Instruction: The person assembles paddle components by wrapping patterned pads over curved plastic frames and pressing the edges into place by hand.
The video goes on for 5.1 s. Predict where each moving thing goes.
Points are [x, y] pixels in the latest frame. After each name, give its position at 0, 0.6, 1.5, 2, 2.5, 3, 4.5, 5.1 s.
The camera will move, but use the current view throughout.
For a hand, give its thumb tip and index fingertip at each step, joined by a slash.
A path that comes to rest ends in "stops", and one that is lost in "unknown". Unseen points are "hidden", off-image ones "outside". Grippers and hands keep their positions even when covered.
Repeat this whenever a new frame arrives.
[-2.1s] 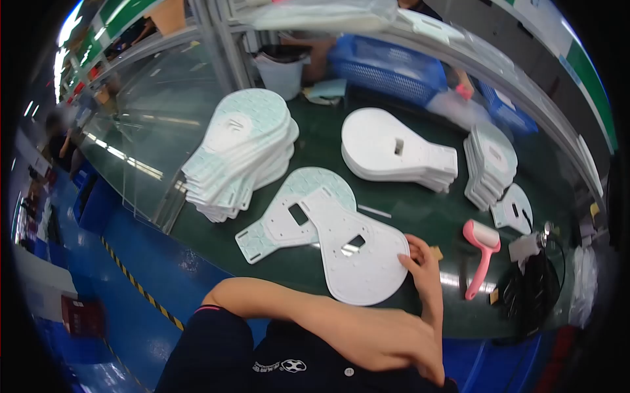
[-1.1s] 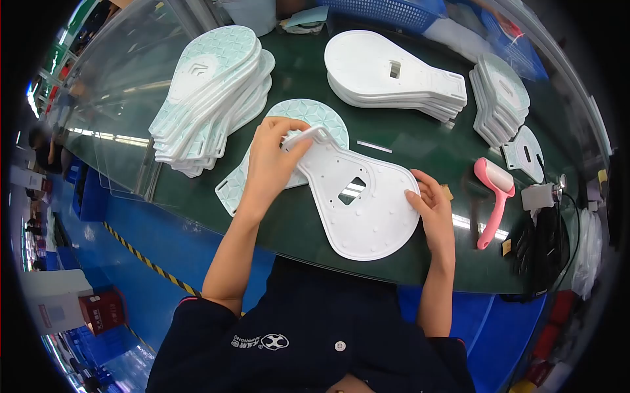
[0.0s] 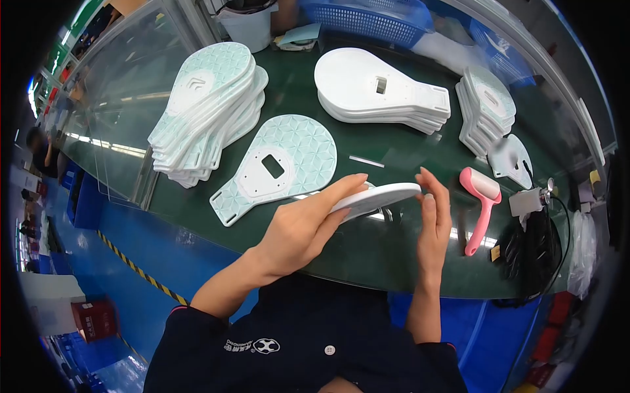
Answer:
white paddle-shaped pad with mint pattern: [378, 197] [370, 218] [359, 204] [370, 205] [376, 198] [388, 196] [390, 238] [349, 133]
left hand: [342, 211]/[358, 176] [343, 235]/[360, 194] [355, 174]/[362, 172] [356, 176]/[360, 169] [362, 204]/[381, 181] [357, 224]/[390, 175] [364, 276]/[370, 233] [342, 155]/[332, 140]
right hand: [426, 193]/[423, 172] [384, 229]/[390, 190] [390, 195]/[400, 181] [396, 198]/[405, 179] [394, 210]/[399, 174] [412, 221]/[427, 177] [403, 264]/[446, 213] [399, 194]/[391, 161]

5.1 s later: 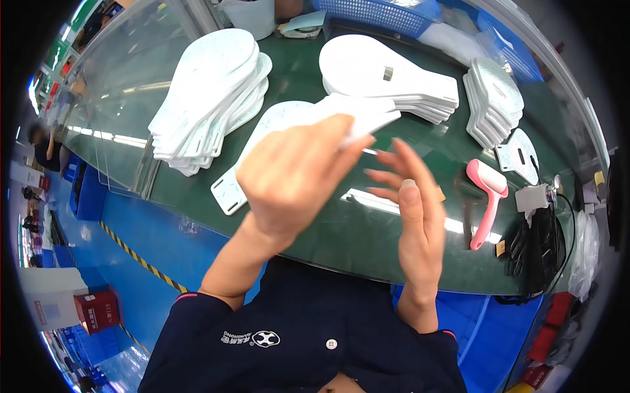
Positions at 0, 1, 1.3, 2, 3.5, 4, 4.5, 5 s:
white paddle-shaped pad with mint pattern: [356, 116] [387, 214] [391, 237] [388, 227] [407, 223] [366, 165] [368, 164] [378, 178]
left hand: [348, 140]/[338, 123] [363, 219]/[357, 190] [370, 246]/[351, 205] [372, 235]/[362, 200] [358, 255]/[372, 193] [331, 191]/[324, 126] [334, 191]/[324, 127] [348, 196]/[332, 134]
right hand: [409, 182]/[399, 147] [401, 230]/[430, 190] [400, 257]/[426, 212] [404, 244]/[427, 198] [407, 215]/[406, 187] [399, 189]/[403, 177] [401, 190]/[405, 173] [424, 178]/[427, 162]

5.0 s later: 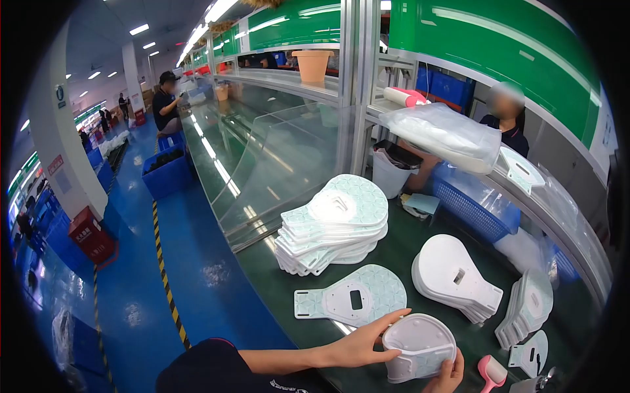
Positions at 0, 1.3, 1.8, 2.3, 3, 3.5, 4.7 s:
white paddle-shaped pad with mint pattern: [418, 348] [417, 349] [425, 342] [450, 336] [439, 350] [444, 346] [429, 348]
left hand: [400, 352]/[410, 312] [413, 350]/[414, 336] [412, 331]/[409, 321] [405, 343]/[410, 324] [397, 360]/[399, 345] [390, 359]/[398, 339] [390, 336]/[397, 324]
right hand: [445, 358]/[452, 348] [453, 356]/[471, 340] [438, 360]/[445, 344] [473, 359]/[494, 335] [468, 374]/[487, 343] [465, 372]/[481, 340] [419, 365]/[460, 348]

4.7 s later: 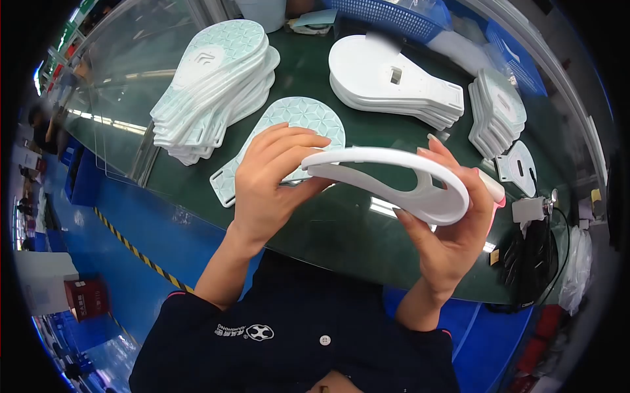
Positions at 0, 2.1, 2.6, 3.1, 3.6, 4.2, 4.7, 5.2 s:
white paddle-shaped pad with mint pattern: [394, 177] [384, 198] [394, 178] [384, 177] [377, 180] [373, 201] [368, 191] [378, 204]
right hand: [392, 211]/[449, 165] [385, 239]/[448, 213] [464, 214]/[440, 165] [465, 173]/[447, 153] [399, 203]/[426, 153] [384, 208]/[394, 174] [392, 205]/[403, 185] [387, 215]/[405, 194]

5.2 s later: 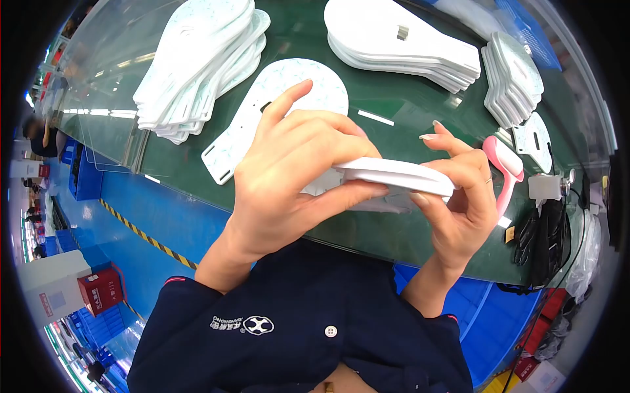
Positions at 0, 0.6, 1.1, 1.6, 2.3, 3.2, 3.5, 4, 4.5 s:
white paddle-shaped pad with mint pattern: [389, 180] [394, 188] [394, 168] [385, 156] [393, 160] [380, 142] [368, 152] [365, 153] [361, 155]
left hand: [365, 183]/[364, 160] [376, 202]/[369, 157] [368, 179]/[365, 150] [370, 156]/[361, 137] [381, 154]/[372, 132] unknown
right hand: [400, 194]/[423, 167] [400, 205]/[428, 175] [420, 184]/[444, 166] [412, 153]/[422, 141] [421, 148]/[424, 146] [411, 142]/[416, 139] [408, 144]/[411, 143] stops

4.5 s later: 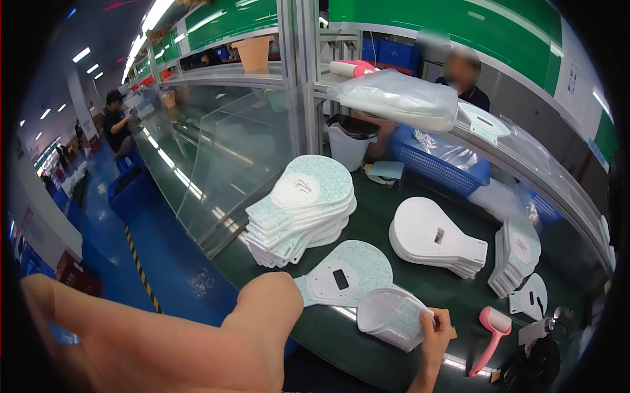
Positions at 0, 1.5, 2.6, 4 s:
white paddle-shaped pad with mint pattern: [394, 318] [418, 319] [451, 285] [465, 283]
right hand: [422, 315]/[424, 316] [434, 314]/[437, 312] [463, 300]/[481, 286] [494, 333]/[509, 330]

